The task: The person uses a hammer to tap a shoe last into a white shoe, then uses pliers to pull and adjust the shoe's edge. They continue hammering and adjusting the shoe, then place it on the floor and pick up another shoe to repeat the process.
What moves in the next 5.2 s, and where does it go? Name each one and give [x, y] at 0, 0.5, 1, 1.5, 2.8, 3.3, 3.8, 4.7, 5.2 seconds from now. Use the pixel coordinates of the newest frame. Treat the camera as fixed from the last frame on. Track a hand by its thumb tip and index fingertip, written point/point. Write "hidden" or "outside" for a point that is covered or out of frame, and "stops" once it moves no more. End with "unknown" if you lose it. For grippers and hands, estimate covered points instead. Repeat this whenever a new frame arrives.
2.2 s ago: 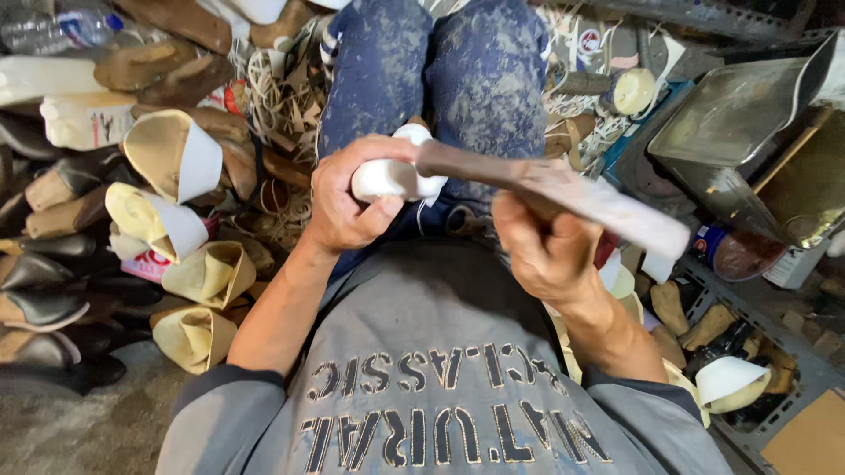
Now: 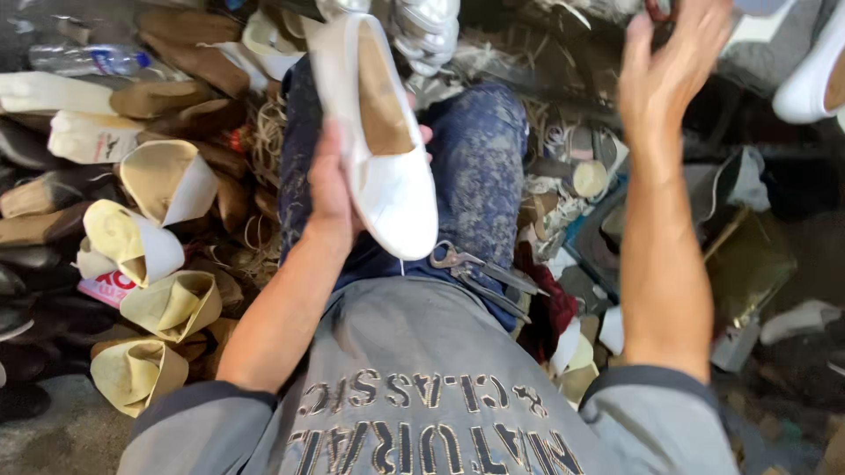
white slip-on shoe on wooden last: [376, 139] [404, 160] [406, 161] [414, 167] [411, 169] [431, 173] stops
left hand: [338, 127]/[410, 106] [368, 128]/[425, 138] [375, 130]/[428, 145] [389, 136]/[425, 146] [376, 135]/[425, 131] [430, 192]/[401, 144] [419, 176]/[407, 154] [432, 181]/[398, 146] [437, 143]/[409, 105]
right hand: [633, 36]/outside [479, 222]/[483, 197] [410, 235]/[420, 218] [420, 236]/[432, 221] [471, 242]/[471, 224] [436, 178]/[472, 147] [457, 164]/[469, 149] [464, 170]/[472, 158] [463, 158]/[492, 122]

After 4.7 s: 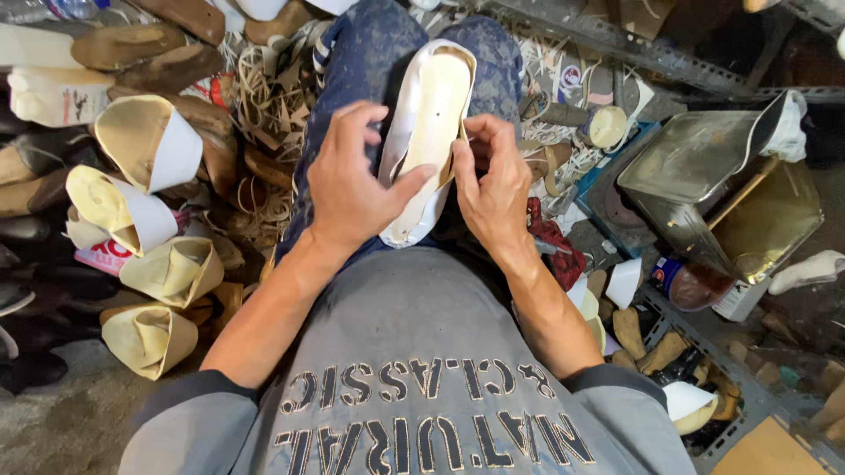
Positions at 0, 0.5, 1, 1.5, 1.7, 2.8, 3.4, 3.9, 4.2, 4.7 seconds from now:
white slip-on shoe on wooden last: [426, 142] [424, 148] [432, 142] [441, 151] [438, 150] [470, 131] [470, 102] [423, 189] [427, 195] [430, 75]
metal pincer pliers: hidden hidden hidden hidden [479, 239] [504, 242] [519, 198] [483, 272] [502, 273] [495, 213]
left hand: [426, 159]/[384, 119] [430, 115]/[395, 68] [438, 78]/[428, 51] [448, 88]/[437, 55] [462, 131]/[438, 54] [475, 180]/[472, 61] [475, 145]/[472, 27] [429, 242]/[391, 125] [442, 249]/[404, 160] [402, 50]/outside
right hand: [463, 143]/[472, 127] [461, 133]/[495, 86] [465, 124]/[495, 103] [497, 137]/[496, 141] [506, 213]/[517, 208] [494, 281]/[477, 248] [507, 241]/[492, 228] [495, 293]/[491, 287] [497, 287]/[496, 269] [484, 248]/[467, 212]

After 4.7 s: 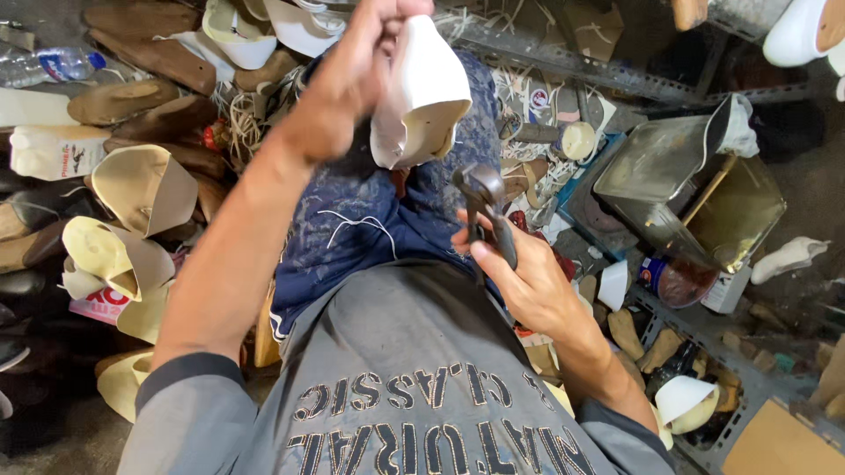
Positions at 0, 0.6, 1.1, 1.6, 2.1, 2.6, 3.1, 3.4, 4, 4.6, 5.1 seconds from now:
white slip-on shoe on wooden last: [420, 95] [447, 131] [417, 105] [407, 106] [408, 114] [486, 105] [457, 126] [468, 140] [462, 138] [459, 131] [448, 134]
metal pincer pliers: [485, 218] [486, 205] [458, 159] [453, 175] [449, 182] [483, 262] stops
white shoe on stamped wooden last: [803, 29] [803, 29] [803, 29] [803, 29] [803, 29] [803, 29] [834, 62] outside [603, 220] [590, 235] [560, 261]
left hand: [397, 75]/[418, 26] [480, 62]/[485, 105] [449, 40]/[462, 68] [426, 40]/[438, 65] [427, 136]/[397, 54] [503, 148]/[475, 58] [526, 170]/[540, 93] [522, 175]/[541, 105] [522, 183]/[537, 113] [528, 182]/[530, 113] [533, 182]/[530, 121]
right hand: [478, 246]/[460, 217] [476, 236]/[463, 208] [443, 184]/[430, 179] [446, 205]/[432, 212] [449, 211]/[435, 217] [812, 77]/outside outside/[828, 79] [798, 234]/[779, 203] [594, 241]/[619, 215] [632, 255]/[562, 221] [570, 272]/[575, 243]

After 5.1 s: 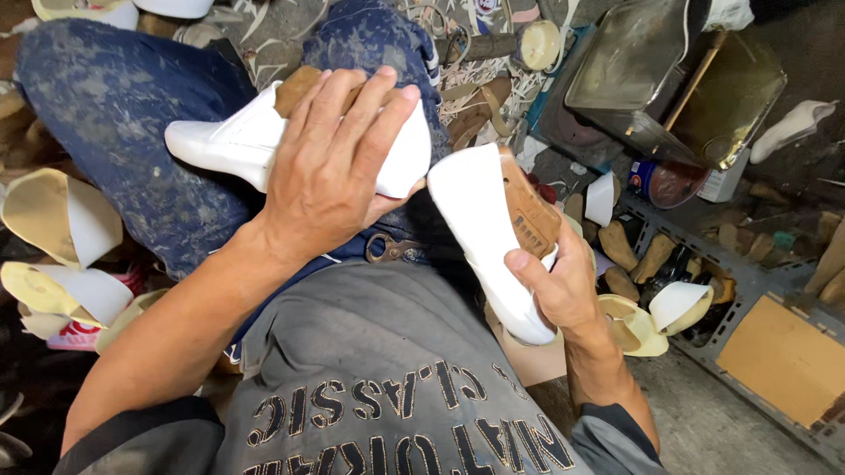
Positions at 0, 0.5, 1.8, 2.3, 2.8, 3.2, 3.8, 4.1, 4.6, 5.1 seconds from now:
white slip-on shoe on wooden last: [301, 136] [288, 143] [345, 166] [322, 176] [325, 182] [327, 176] [312, 172] [306, 247] [296, 188] [337, 153]
hammer with wooden handle: outside outside outside outside outside [446, 126] outside outside outside outside
white shoe on stamped wooden last: [500, 240] [514, 233] outside outside outside stops
left hand: [434, 170]/[407, 92] [421, 161]/[411, 89] [375, 198]/[317, 109] [318, 92]/[305, 55] [315, 93]/[306, 54] [349, 122]/[306, 40] [345, 216]/[282, 129] [345, 301]/[263, 208] [383, 214]/[304, 85] [323, 204]/[271, 132]
right hand: [513, 251]/[522, 206] [528, 246]/[531, 199] [674, 35]/outside unknown

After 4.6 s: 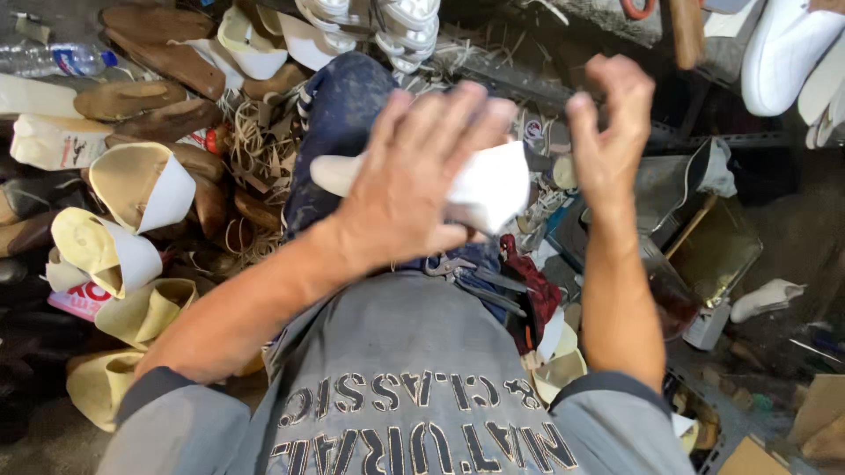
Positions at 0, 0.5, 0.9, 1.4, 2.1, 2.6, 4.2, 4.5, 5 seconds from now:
white slip-on shoe on wooden last: [429, 182] [445, 177] [426, 181] [419, 176] [420, 149] [431, 144] [419, 154] [427, 162] [429, 161]
left hand: [472, 224]/[477, 114] [415, 214]/[411, 148] [448, 209]/[456, 166] [454, 190]/[448, 187] [431, 152]/[409, 117] [430, 153]/[418, 108] [426, 162]/[411, 119] [441, 178]/[429, 131] [450, 183]/[437, 129]
right hand: [583, 99]/[592, 68] [534, 175]/[537, 146] [463, 203]/[473, 180] [467, 183]/[475, 174] [480, 136]/[488, 92] [486, 133]/[497, 95] outside/[652, 1] [474, 190]/[477, 194] [473, 185]/[478, 188]

